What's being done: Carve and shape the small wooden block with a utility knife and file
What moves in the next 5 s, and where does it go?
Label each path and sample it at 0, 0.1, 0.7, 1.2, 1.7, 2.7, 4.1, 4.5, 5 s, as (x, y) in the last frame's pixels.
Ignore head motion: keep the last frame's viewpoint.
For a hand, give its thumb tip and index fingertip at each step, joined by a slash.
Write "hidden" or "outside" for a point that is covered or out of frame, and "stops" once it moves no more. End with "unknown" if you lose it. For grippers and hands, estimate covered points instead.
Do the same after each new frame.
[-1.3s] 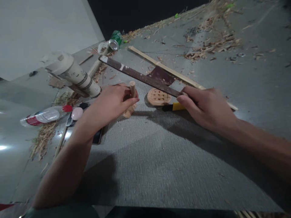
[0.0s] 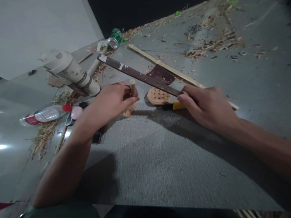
long knife with wooden handle: (167, 88) (167, 89) (167, 89) (167, 89) (167, 89) (167, 89) (169, 77) (163, 90) (171, 73)
small wooden-handled carving chisel: (133, 90) (133, 90) (132, 90) (133, 90) (132, 90) (131, 90) (126, 93) stops
left hand: (139, 97)/(136, 100) (139, 97)/(136, 101) (139, 98)/(137, 101) (139, 99)/(137, 102) (138, 98)/(137, 102) (138, 98)/(136, 101) (131, 100)/(129, 103) stops
right hand: (178, 96)/(191, 104) (177, 96)/(190, 104) (177, 96)/(190, 105) (177, 96)/(190, 104) (177, 96)/(190, 105) (177, 96)/(190, 104) (181, 96)/(187, 103) (172, 102)/(185, 109) (178, 96)/(189, 105)

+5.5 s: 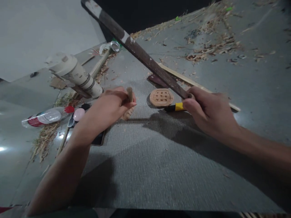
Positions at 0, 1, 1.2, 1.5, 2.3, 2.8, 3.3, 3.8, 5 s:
long knife with wooden handle: (169, 81) (182, 92) stops
small wooden-handled carving chisel: (130, 96) (131, 100) (131, 98) (132, 93) (152, 106) (156, 109) (160, 112) stops
small rectangular wooden block: (128, 113) (135, 132) (135, 132) (136, 124) (143, 127) (143, 131) stops
yellow utility knife: (180, 107) (184, 107) (183, 109) (180, 109) (170, 126) (168, 126) (169, 126) (170, 125) (169, 128)
left hand: (136, 103)/(133, 107) (145, 109)/(145, 114) (147, 105)/(146, 111) (144, 100)/(142, 104) (149, 107)/(147, 112) (150, 107)/(149, 113) (157, 110)/(155, 111) (153, 109)/(150, 114) (151, 107)/(148, 111)
right hand: (180, 98)/(192, 108) (181, 103)/(189, 101) (181, 111)/(183, 108) (181, 109)/(179, 110) (168, 130)/(174, 127) (166, 130)/(172, 125) unknown

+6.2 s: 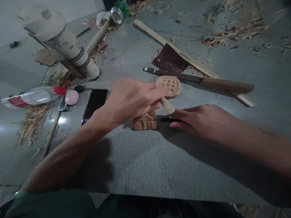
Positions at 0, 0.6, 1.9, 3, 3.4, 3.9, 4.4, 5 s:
left hand: (156, 95)/(153, 98) (156, 95)/(153, 99) (158, 97)/(154, 100) (161, 95)/(157, 98) stops
right hand: (168, 123)/(174, 122) (166, 123)/(176, 126) (166, 126)/(177, 131) (165, 124)/(176, 127) (168, 124)/(174, 122) (169, 118)/(185, 126) (167, 124)/(174, 126) (167, 125)/(174, 128)

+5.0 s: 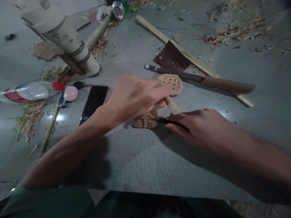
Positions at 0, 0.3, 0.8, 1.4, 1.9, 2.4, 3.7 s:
yellow utility knife: (172, 121) (174, 125) (170, 128) (169, 130) (171, 129) stops
left hand: (163, 94)/(159, 96) (164, 95)/(158, 97) (165, 93)/(163, 95) (162, 90)/(168, 89) (162, 91)/(153, 97) (162, 90)/(154, 98) (162, 90)/(159, 96)
right hand: (167, 124)/(174, 127) (168, 128)/(173, 132) (165, 130)/(170, 130) (165, 133)/(173, 132) (166, 134)/(170, 132) stops

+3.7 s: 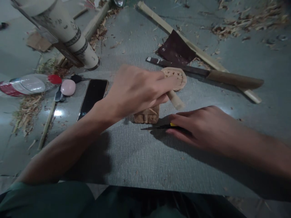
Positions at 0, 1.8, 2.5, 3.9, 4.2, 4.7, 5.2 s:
small wooden-handled carving chisel: (172, 96) (172, 96) (173, 97) (171, 100) (171, 101) (171, 100) (172, 104)
yellow utility knife: (173, 125) (173, 122) (177, 119) (174, 119) (174, 119) (174, 117) (175, 120)
left hand: (165, 83)/(161, 90) (166, 84)/(159, 91) (168, 84)/(167, 87) (170, 88)/(159, 91) (169, 88)/(159, 92) (168, 87)/(161, 91) (169, 89)/(174, 87)
right hand: (168, 130)/(170, 127) (169, 126)/(171, 123) (175, 120)/(181, 120) (169, 120)/(177, 127) (167, 119)/(179, 131) (171, 119)/(178, 121) (170, 121)/(181, 130)

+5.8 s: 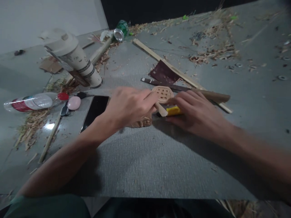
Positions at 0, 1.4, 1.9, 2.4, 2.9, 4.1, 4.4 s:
long knife with wooden handle: (186, 90) (186, 90) (186, 90) (186, 90) (186, 90) (186, 90) (191, 86)
small wooden-handled carving chisel: (159, 107) (175, 108) (173, 114) (168, 115) (163, 113) (144, 97) (144, 97)
small rectangular wooden block: (141, 122) (145, 120) (148, 119) hidden hidden (135, 116) (134, 115)
yellow utility knife: (173, 111) (197, 103) stops
left hand: (154, 99)/(147, 104) (142, 107)/(140, 113) (144, 109)/(144, 114) (147, 111)/(152, 117) (162, 117)/(157, 124) (149, 104)/(141, 110) (148, 104)/(141, 110)
right hand: (168, 117)/(169, 107) (181, 108)/(179, 104) (176, 116)/(174, 114) (170, 117)/(166, 116) (163, 115)/(160, 113) (187, 92)/(191, 91) (193, 90)/(197, 91)

